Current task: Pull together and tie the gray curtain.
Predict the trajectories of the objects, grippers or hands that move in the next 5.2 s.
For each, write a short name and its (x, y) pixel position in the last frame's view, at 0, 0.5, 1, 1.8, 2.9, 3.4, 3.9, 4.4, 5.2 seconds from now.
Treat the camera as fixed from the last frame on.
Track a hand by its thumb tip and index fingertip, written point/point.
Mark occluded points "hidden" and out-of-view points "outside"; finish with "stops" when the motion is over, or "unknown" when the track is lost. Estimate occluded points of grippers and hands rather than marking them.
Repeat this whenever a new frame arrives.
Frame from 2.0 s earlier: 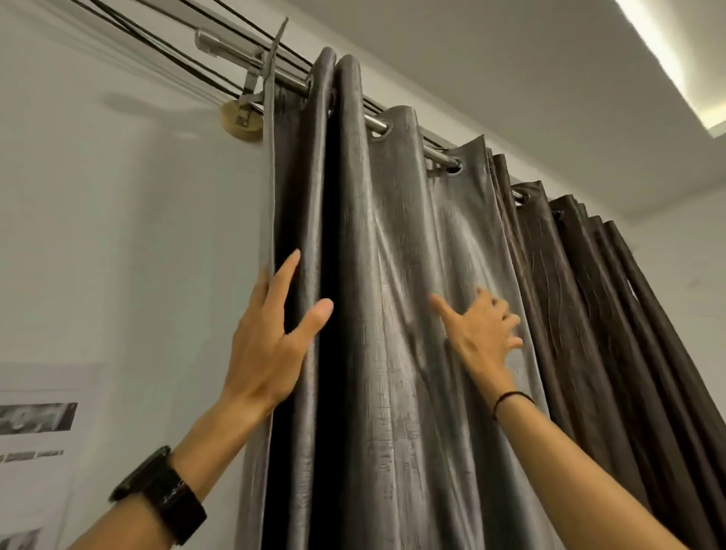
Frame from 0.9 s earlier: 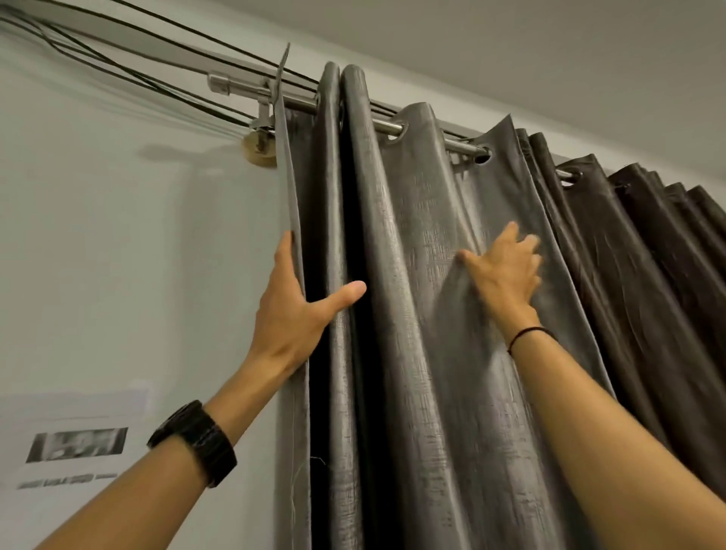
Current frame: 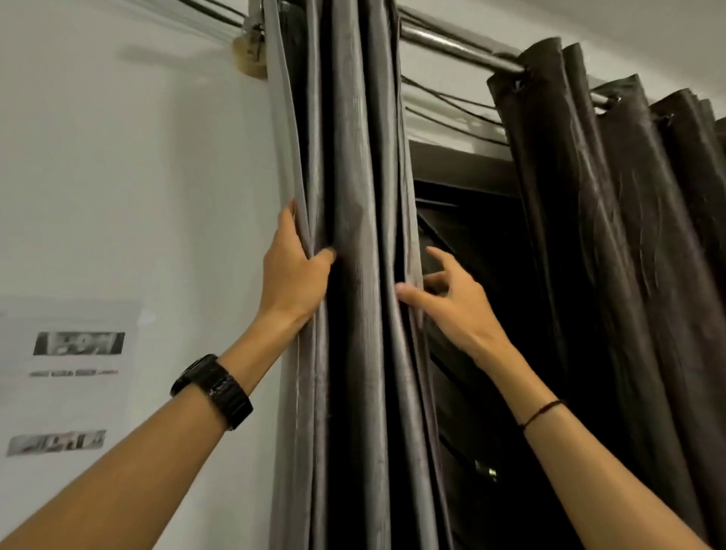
gray curtain: (357, 272) (351, 451) outside outside outside outside outside outside outside
left hand: (330, 253)/(300, 202) (319, 447)/(291, 356) outside/(289, 518) outside outside outside outside outside outside
right hand: (395, 287)/(425, 249) (407, 477)/(406, 416) outside/(397, 535) outside outside outside outside outside outside

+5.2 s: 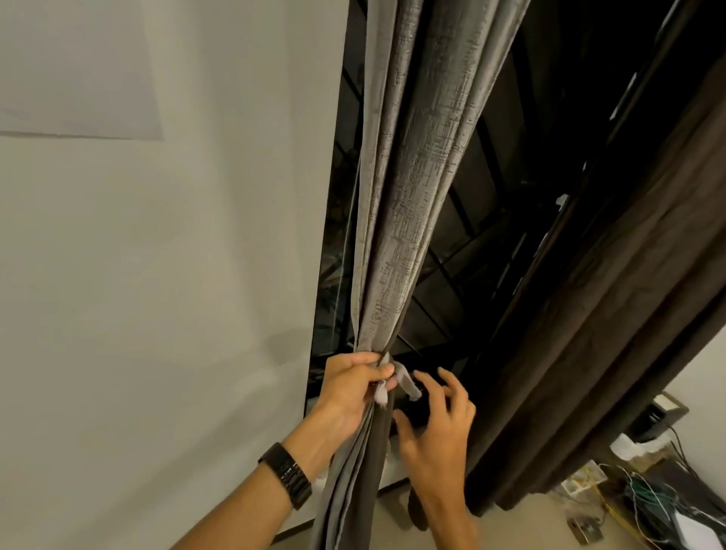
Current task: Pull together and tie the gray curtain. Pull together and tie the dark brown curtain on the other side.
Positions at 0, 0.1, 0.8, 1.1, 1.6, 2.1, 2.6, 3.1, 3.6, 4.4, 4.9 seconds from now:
gray curtain: (394, 272) (393, 272) (399, 274) (399, 283) (405, 296) (405, 269) (393, 263) (372, 268) (362, 282) (341, 266) outside
left hand: (391, 375)/(395, 367) (391, 378)/(396, 368) (383, 385)/(387, 397) (378, 382)/(393, 390) (376, 405)/(382, 425) (380, 380)/(381, 384) (384, 376)/(380, 378) (369, 331)/(364, 340) (360, 353)/(346, 363) (302, 337)/(296, 349) (417, 308)/(422, 299)
right hand: (394, 412)/(407, 377) (396, 409)/(400, 386) (381, 362)/(384, 366) (374, 378)/(385, 376) (381, 385)/(396, 393) (396, 376)/(390, 373) (383, 371)/(377, 369) (360, 364)/(360, 369) (355, 368)/(356, 386) (359, 388)/(363, 399) (450, 321)/(445, 298)

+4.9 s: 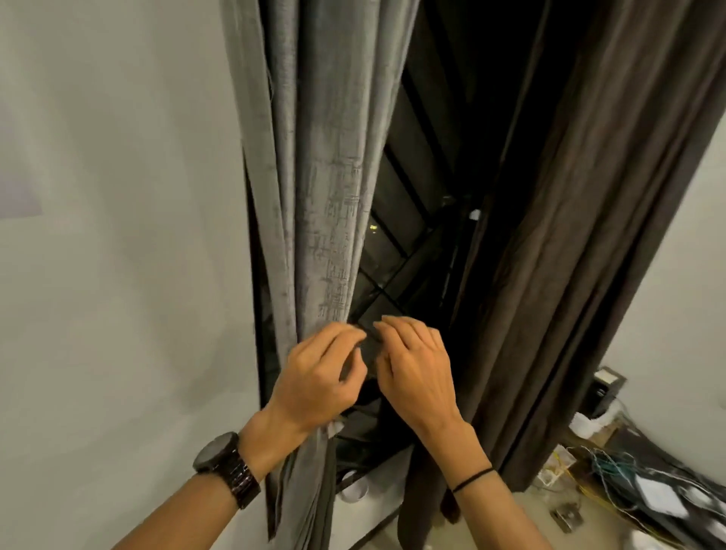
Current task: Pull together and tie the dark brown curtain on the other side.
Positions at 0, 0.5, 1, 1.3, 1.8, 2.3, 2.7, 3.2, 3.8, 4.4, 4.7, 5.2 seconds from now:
dark brown curtain: (533, 261) (533, 261) outside outside outside outside outside outside (615, 14) (523, 117) (510, 123) (532, 108)
left hand: (350, 344)/(354, 335) (569, 160)/(572, 94) outside outside outside outside outside outside (596, 18)/(585, 33) (483, 162)/(462, 142) (465, 155)/(451, 154) (548, 97)/(526, 120)
right hand: (386, 350)/(379, 328) (597, 190)/(601, 155) (653, 47)/(670, 41) outside outside outside (650, 6)/(643, 22) outside (596, 42)/(605, 26) (509, 173)/(576, 111) (507, 193)/(516, 192) (484, 189)/(480, 178)

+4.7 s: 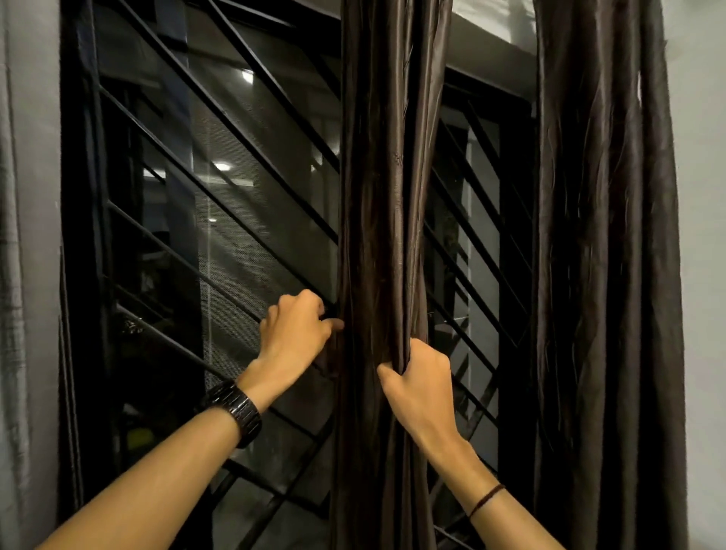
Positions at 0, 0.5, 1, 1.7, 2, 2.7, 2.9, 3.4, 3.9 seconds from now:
dark brown curtain: (380, 278) (386, 264) (382, 251) (380, 264) (381, 255) (384, 253) (386, 252) (393, 241) (405, 239)
left hand: (338, 317)/(317, 320) (376, 257)/(387, 276) (378, 298)/(355, 290) (371, 293)/(348, 303) (371, 292)/(376, 307) (365, 316)/(380, 302) (364, 314)/(373, 307) (399, 313)/(380, 269) (399, 302)/(402, 276)
right hand: (384, 365)/(386, 367) (353, 363)/(349, 348) (406, 327)/(402, 313) (404, 288)/(427, 319) (349, 282)/(356, 286) (368, 325)/(365, 300) (378, 301)/(376, 296) (408, 278)/(404, 272) (403, 315)/(394, 304)

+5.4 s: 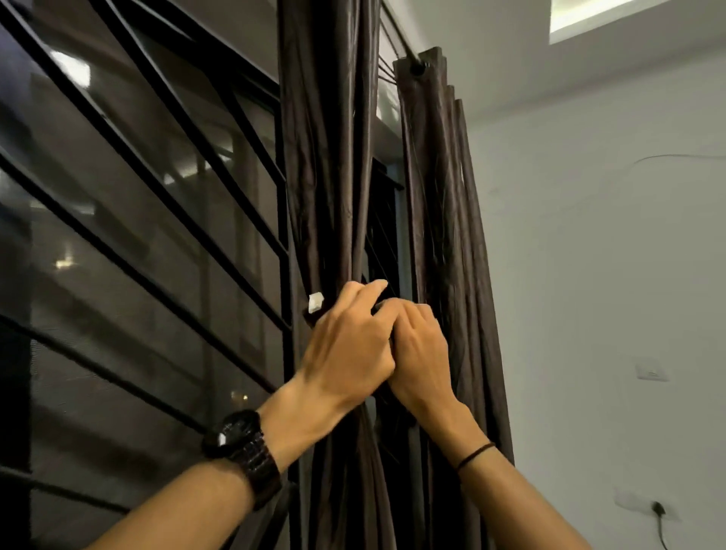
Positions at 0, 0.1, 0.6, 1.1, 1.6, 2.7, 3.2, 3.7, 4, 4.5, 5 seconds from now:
dark brown curtain: (454, 289) (454, 289) (454, 289) (461, 232) (445, 213) (452, 212) (461, 250) (445, 303) (440, 327) (434, 338) (417, 341)
left hand: (370, 329)/(389, 304) (381, 321)/(398, 279) (463, 272)/(468, 235) (441, 227)/(450, 202) (427, 213)/(419, 184) (446, 190)/(427, 166) (454, 262)/(442, 232) (438, 319)/(433, 315) (443, 335)/(435, 326) (430, 366)/(430, 371) (413, 407)/(404, 405)
right hand: (379, 325)/(384, 311) (398, 308)/(406, 288) (462, 282)/(470, 263) (480, 241)/(486, 236) (445, 223)/(444, 228) (442, 189)/(437, 192) (455, 280)/(454, 252) (443, 321)/(447, 317) (446, 341)/(444, 331) (440, 388)/(448, 367) (440, 401)/(437, 384)

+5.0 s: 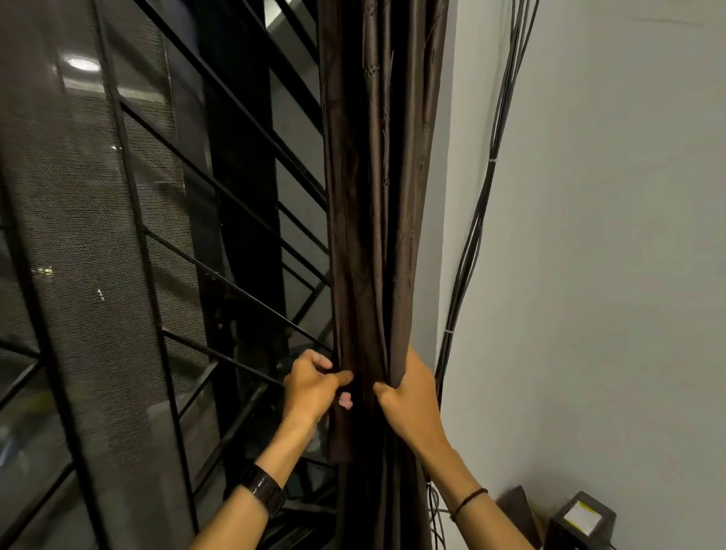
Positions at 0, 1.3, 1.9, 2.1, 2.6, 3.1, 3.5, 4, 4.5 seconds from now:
dark brown curtain: (374, 272) (373, 292) (377, 311) (379, 314) (373, 323) (373, 306) (358, 295) (363, 295) (373, 298)
left hand: (347, 377)/(329, 373) (365, 354)/(345, 346) (357, 357)/(363, 347) (359, 365)/(357, 370) (362, 400)/(358, 393) (357, 402)/(356, 393) (356, 393)/(359, 386) (356, 373)/(364, 377) (374, 397)/(354, 361)
right hand: (377, 384)/(374, 355) (396, 370)/(400, 389) (367, 367)/(381, 381) (364, 390)/(370, 375) (374, 378)/(365, 357) (367, 358)/(382, 360) (359, 356)/(364, 357) (371, 391)/(365, 359) (371, 381)/(367, 360)

